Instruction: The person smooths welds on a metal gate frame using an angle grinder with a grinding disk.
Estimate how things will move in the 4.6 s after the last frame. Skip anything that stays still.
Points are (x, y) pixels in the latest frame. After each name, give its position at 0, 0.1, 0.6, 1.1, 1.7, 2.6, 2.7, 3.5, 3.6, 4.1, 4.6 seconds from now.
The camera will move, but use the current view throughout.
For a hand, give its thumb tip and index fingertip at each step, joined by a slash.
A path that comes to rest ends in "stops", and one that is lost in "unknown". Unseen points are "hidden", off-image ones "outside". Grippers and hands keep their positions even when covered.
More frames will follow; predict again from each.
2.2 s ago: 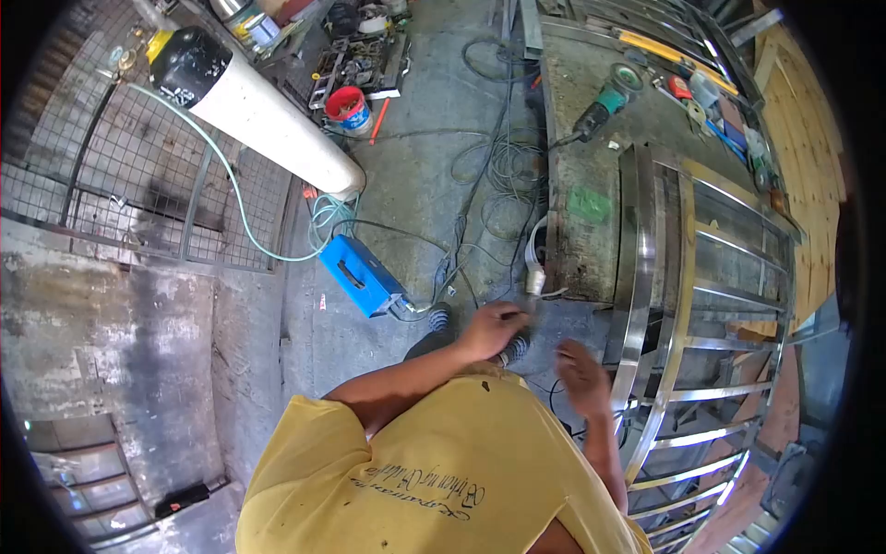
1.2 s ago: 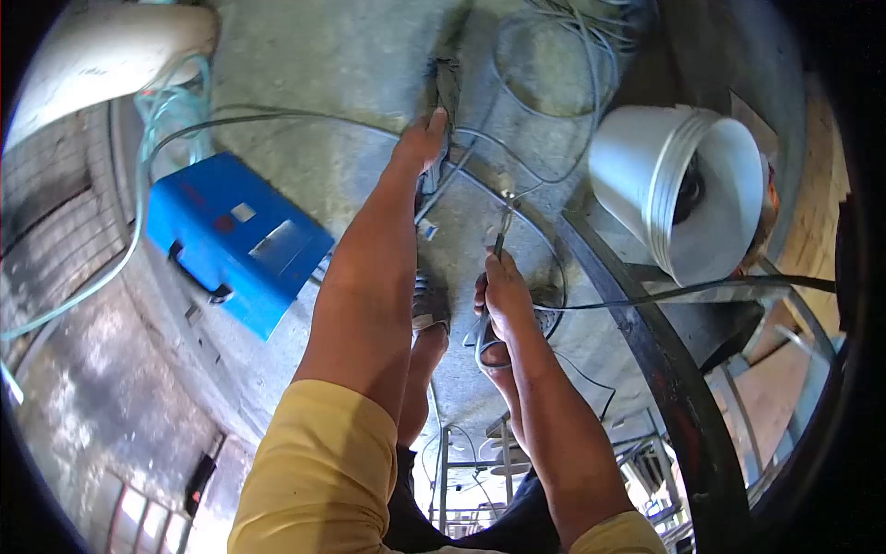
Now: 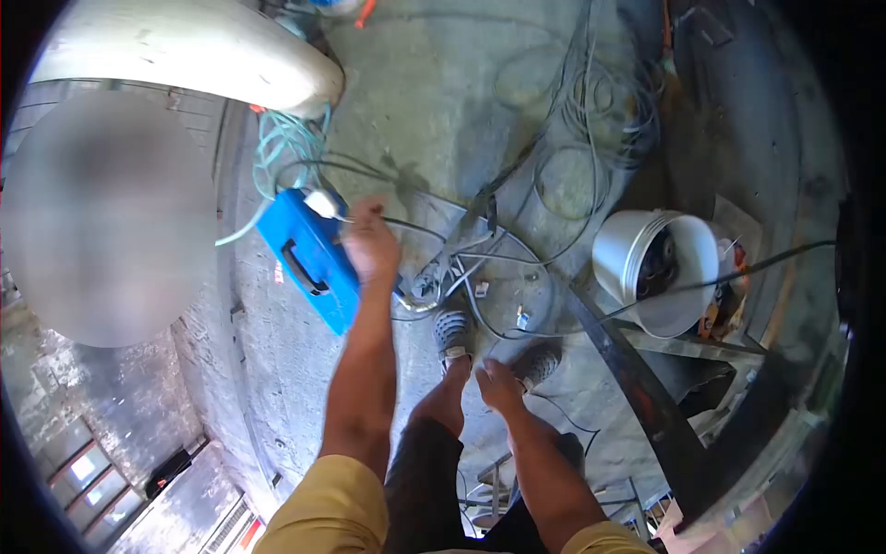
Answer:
power cable with white plug: (323, 204) (96, 196) hidden hidden hidden hidden hidden hidden hidden hidden hidden
left hand: (374, 213)/(380, 200) (158, 207)/(155, 185) unknown
right hand: (478, 370)/(488, 363) (484, 413)/(492, 407) (732, 416)/(726, 385) unknown

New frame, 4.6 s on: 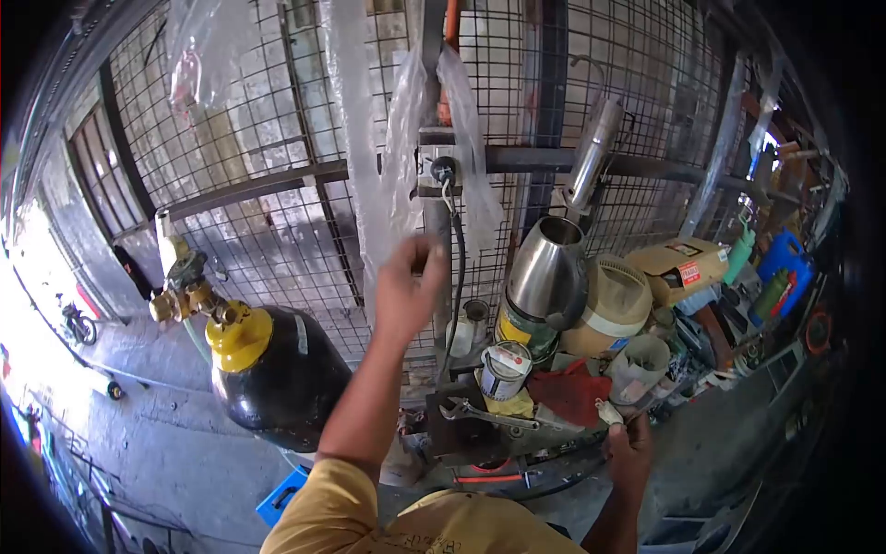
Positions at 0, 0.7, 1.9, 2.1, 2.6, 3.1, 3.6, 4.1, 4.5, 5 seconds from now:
power cable with white plug: (609, 413) (641, 381) (510, 214) (449, 198) (438, 180) (437, 173) hidden hidden hidden hidden
power cable with black and orange plug: (443, 170) (444, 168) (334, 312) (299, 352) (290, 380) (293, 371) (328, 423) (353, 455) outside outside
left hand: (443, 252)/(436, 244) (462, 174)/(435, 175) (344, 342)/(326, 337) (314, 378)/(290, 370) (301, 404)/(269, 389) (300, 404)/(272, 381) (349, 420)/(324, 406) (358, 476)/(341, 462) outside outside
right hand: (618, 424)/(617, 415) (653, 390)/(648, 382) (517, 235)/(524, 224) (449, 212)/(463, 204) (434, 192)/(457, 186) (441, 196)/(449, 198) (428, 361)/(416, 354) (415, 399)/(400, 418) (450, 389)/(429, 413) (457, 426)/(439, 446)

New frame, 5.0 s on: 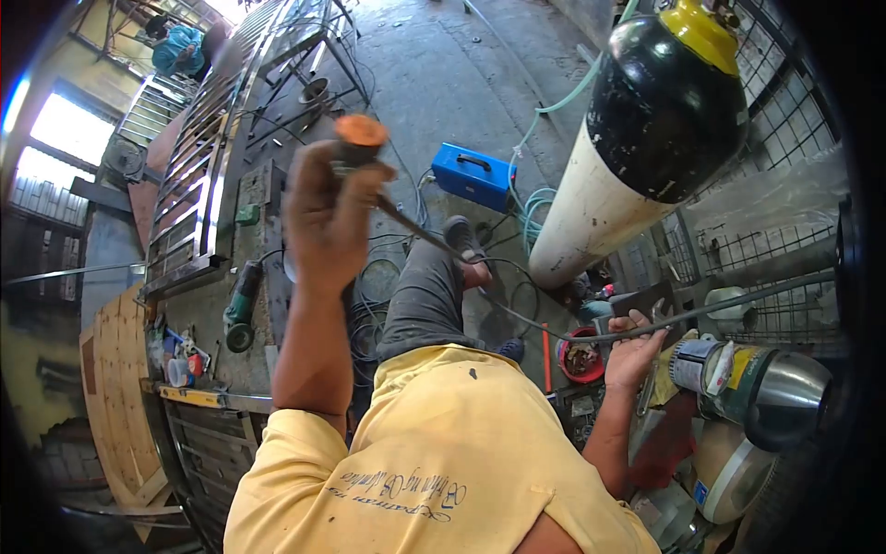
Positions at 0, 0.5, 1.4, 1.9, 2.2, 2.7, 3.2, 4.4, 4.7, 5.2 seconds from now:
power cable with black and orange plug: (357, 138) (513, 189) (507, 301) (497, 382) outside (478, 464) (416, 468) (354, 470) (384, 469) outside
left hand: (371, 163)/(358, 144) (511, 214)/(504, 199) (503, 298)/(498, 305) (503, 330)/(503, 324) (445, 422)/(450, 413) (393, 396)/(398, 397) (377, 448)/(374, 434) (308, 454)/(331, 423) (338, 443)/(366, 425) (444, 482)/(453, 469)
right hand: (666, 329)/(636, 312) (542, 336)/(539, 327) (496, 320)/(529, 295) (448, 413)/(452, 369) unknown

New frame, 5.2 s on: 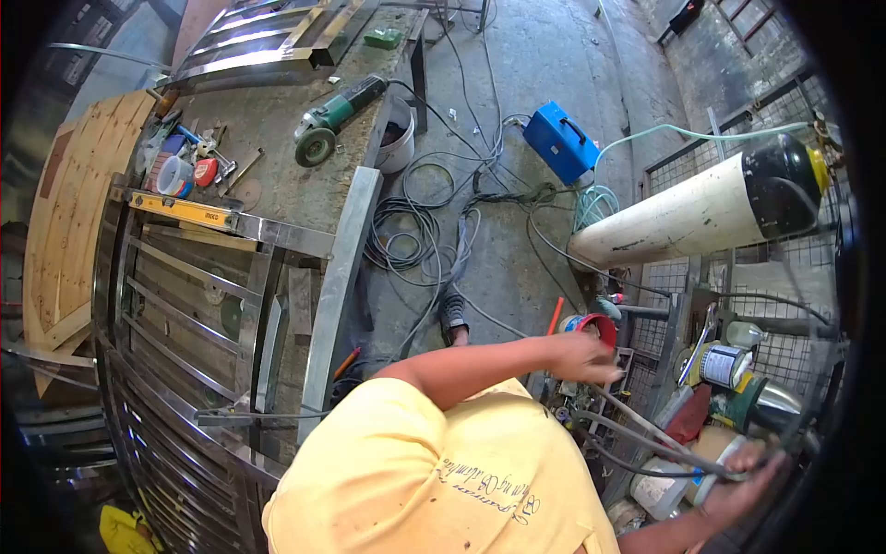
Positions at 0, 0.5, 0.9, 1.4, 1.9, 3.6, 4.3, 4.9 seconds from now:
power cable with black and orange plug: (755, 464) outside hidden hidden hidden hidden hidden hidden
left hand: (611, 379)/(601, 372) (565, 425)/(547, 420) (550, 548)/(540, 535) outside outside outside outside unknown

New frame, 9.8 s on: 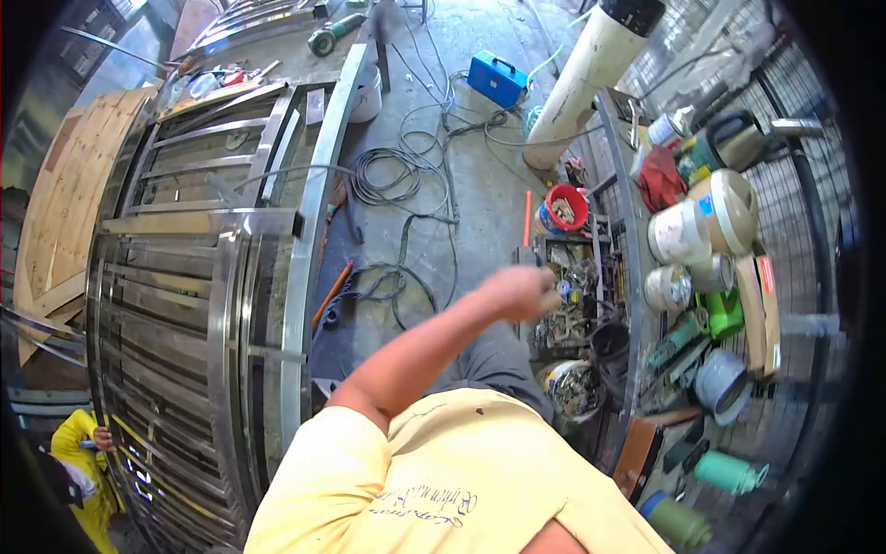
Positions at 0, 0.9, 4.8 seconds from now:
left hand: (551, 300)/(543, 287) (437, 116)/(438, 122) (336, 26)/(337, 38)
right hand: (550, 458)/(551, 459) (539, 107)/(544, 113) (440, 12)/(444, 16)

